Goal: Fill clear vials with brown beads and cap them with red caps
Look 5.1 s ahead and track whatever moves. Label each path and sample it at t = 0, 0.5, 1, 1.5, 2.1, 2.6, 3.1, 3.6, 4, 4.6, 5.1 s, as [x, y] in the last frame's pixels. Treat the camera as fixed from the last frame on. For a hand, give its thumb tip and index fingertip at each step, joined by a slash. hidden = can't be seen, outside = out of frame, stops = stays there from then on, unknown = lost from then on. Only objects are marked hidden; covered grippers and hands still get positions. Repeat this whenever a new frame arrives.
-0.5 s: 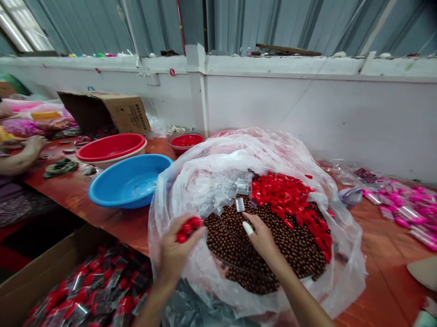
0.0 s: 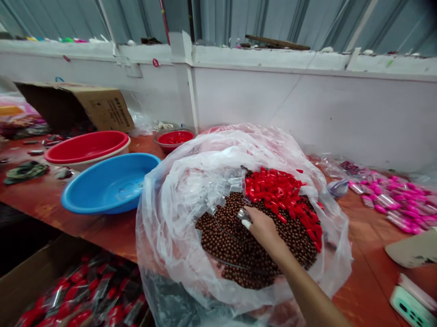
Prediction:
clear vial: [242, 214] [247, 222] [252, 230] [253, 227] [265, 223] [264, 233] [265, 240] [267, 246] [256, 253] [259, 255] [255, 260]
red cap: hidden hidden hidden hidden [298, 228] [279, 227] [269, 232] [268, 235] [261, 240] [261, 239] [258, 245]
right hand: [250, 221]/[244, 210] [265, 240]/[250, 231] [257, 240]/[253, 224] [283, 216]/[279, 209] [299, 235]/[302, 220] [285, 233]/[280, 224] [278, 244]/[271, 226] [264, 255]/[269, 231] [265, 261]/[269, 233] [260, 264]/[266, 234] [260, 270]/[262, 241]

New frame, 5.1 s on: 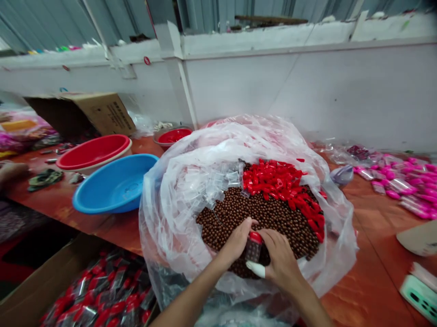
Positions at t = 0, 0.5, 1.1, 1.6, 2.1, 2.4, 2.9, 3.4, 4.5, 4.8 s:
clear vial: [253, 251] [251, 265] stops
red cap: [255, 237] [253, 252] stops
clear vial: hidden [246, 194] [236, 218] [246, 217] [247, 216] [248, 216] [250, 214] [251, 222] [255, 241] [255, 256]
red cap: hidden hidden hidden hidden hidden [267, 211] [267, 214] [262, 217] [259, 232] [260, 246]
left hand: [248, 220]/[257, 220] [248, 198]/[250, 190] [238, 216]/[240, 204] [246, 220]/[247, 206] unknown
right hand: [255, 260]/[257, 233] [267, 243]/[260, 230] [273, 208]/[267, 198] [277, 208]/[270, 202] [283, 213]/[274, 201] [278, 211]/[271, 200] [271, 213]/[267, 205] [274, 224]/[267, 214] [268, 251]/[262, 236] [266, 265]/[260, 246]

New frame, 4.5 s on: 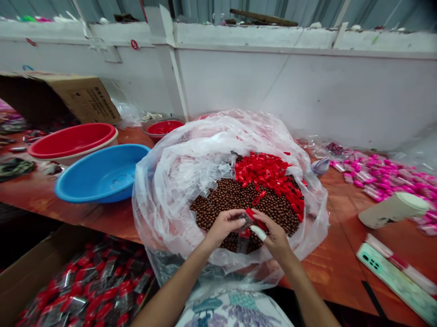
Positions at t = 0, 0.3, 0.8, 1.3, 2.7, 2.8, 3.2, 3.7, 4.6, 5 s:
clear vial: [246, 221] [246, 232] [245, 243] [243, 240] [243, 235] [244, 237] [247, 243] stops
red cap: [250, 213] [250, 223] [249, 231] [248, 226] [244, 224] [245, 226] [247, 233] stops
clear vial: hidden hidden hidden hidden hidden hidden [215, 182] [233, 208] [252, 202] [253, 204]
red cap: hidden hidden hidden hidden hidden hidden hidden [268, 199] [274, 206] [277, 205]
left hand: [245, 222]/[248, 213] [247, 235]/[250, 224] [248, 247]/[250, 233] [243, 235]/[246, 223] [232, 202]/[234, 197] [222, 191]/[223, 185] [219, 187]/[222, 183] [234, 209]/[240, 194] [256, 207]/[254, 198] [257, 206]/[256, 199]
right hand: [257, 228]/[252, 216] [256, 239]/[251, 223] [249, 251]/[247, 231] [264, 234]/[264, 219] [247, 242]/[246, 218] [247, 242]/[246, 217] [258, 200]/[258, 192] [267, 208]/[270, 193] [279, 217]/[277, 205] [276, 213]/[277, 204]

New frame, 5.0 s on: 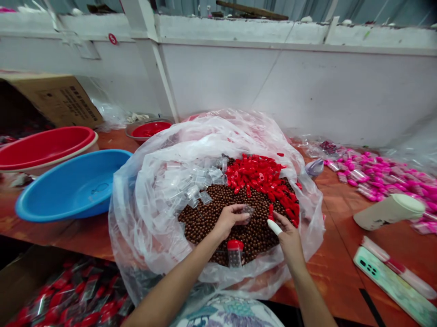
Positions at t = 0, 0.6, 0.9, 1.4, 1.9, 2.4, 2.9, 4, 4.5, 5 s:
clear vial: [246, 213] [241, 224] [239, 225] [244, 229] [243, 226] [237, 233] [234, 234] [253, 250] stops
red cap: [271, 213] [254, 207] [239, 214] [243, 214] [243, 213] [237, 220] [236, 220] [251, 238] stops
clear vial: hidden hidden hidden hidden hidden hidden hidden [218, 211] [237, 209] [241, 206]
left hand: [249, 216]/[248, 208] [241, 230]/[242, 217] [242, 232]/[244, 220] [244, 235]/[245, 222] [237, 220]/[242, 220] [232, 209]/[248, 222] [234, 215]/[241, 224] [220, 213]/[222, 204] [240, 208]/[240, 204] [243, 209]/[242, 200]
right hand: [270, 222]/[271, 211] [255, 220]/[254, 208] [250, 225]/[245, 215] [252, 224]/[248, 214] [240, 239]/[243, 214] [237, 242]/[237, 219] [235, 245]/[236, 216] [248, 196]/[246, 189] [266, 216]/[263, 204] [266, 217]/[263, 206]

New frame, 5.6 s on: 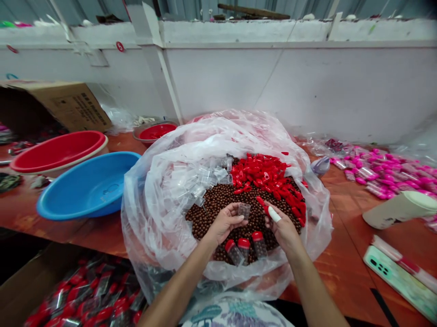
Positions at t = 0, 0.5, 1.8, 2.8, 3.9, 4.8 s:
clear vial: [243, 212] [246, 218] [247, 221] [244, 233] [235, 210] [244, 224]
red cap: [263, 204] [253, 206] [245, 208] [243, 219] [236, 196] [248, 211]
left hand: [245, 219]/[244, 207] [246, 225]/[246, 212] [248, 224]/[248, 213] [238, 208]/[253, 219] [225, 191]/[244, 190] [244, 202]/[254, 211]
right hand: [269, 211]/[265, 202] [260, 214]/[257, 204] [248, 230]/[249, 209] [247, 240]/[245, 215] [264, 213]/[255, 207] [254, 219]/[249, 210]

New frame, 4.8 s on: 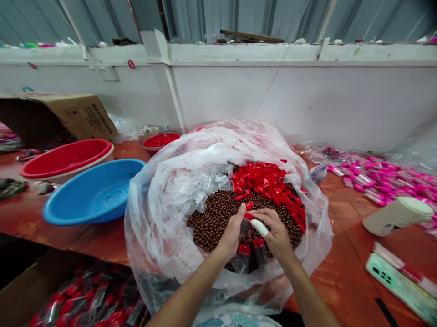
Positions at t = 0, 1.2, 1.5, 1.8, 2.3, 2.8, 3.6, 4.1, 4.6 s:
clear vial: [245, 228] [240, 238] [262, 239] [274, 253] stops
red cap: [249, 215] [241, 224] [262, 227] [266, 232] [272, 241] [272, 241] [272, 241] [272, 241] hidden
clear vial: hidden hidden hidden hidden [225, 217] [241, 212] [248, 211] [247, 223] [247, 229]
red cap: hidden hidden hidden hidden hidden [272, 212] [266, 208] [268, 209] [259, 211]
left hand: [244, 207]/[254, 216] [242, 218]/[254, 224] [218, 207]/[220, 199] [202, 201]/[204, 194] [227, 216]/[229, 207] [245, 211]/[240, 204] [249, 211]/[249, 202] [245, 229]/[247, 214] [247, 234]/[249, 219]
right hand: [255, 223]/[250, 215] [246, 244]/[244, 221] [262, 245]/[263, 222] [256, 229]/[251, 213] [253, 203]/[249, 197] [277, 221]/[276, 211] [269, 217]/[268, 208] [263, 220]/[264, 213] [262, 221]/[257, 207]

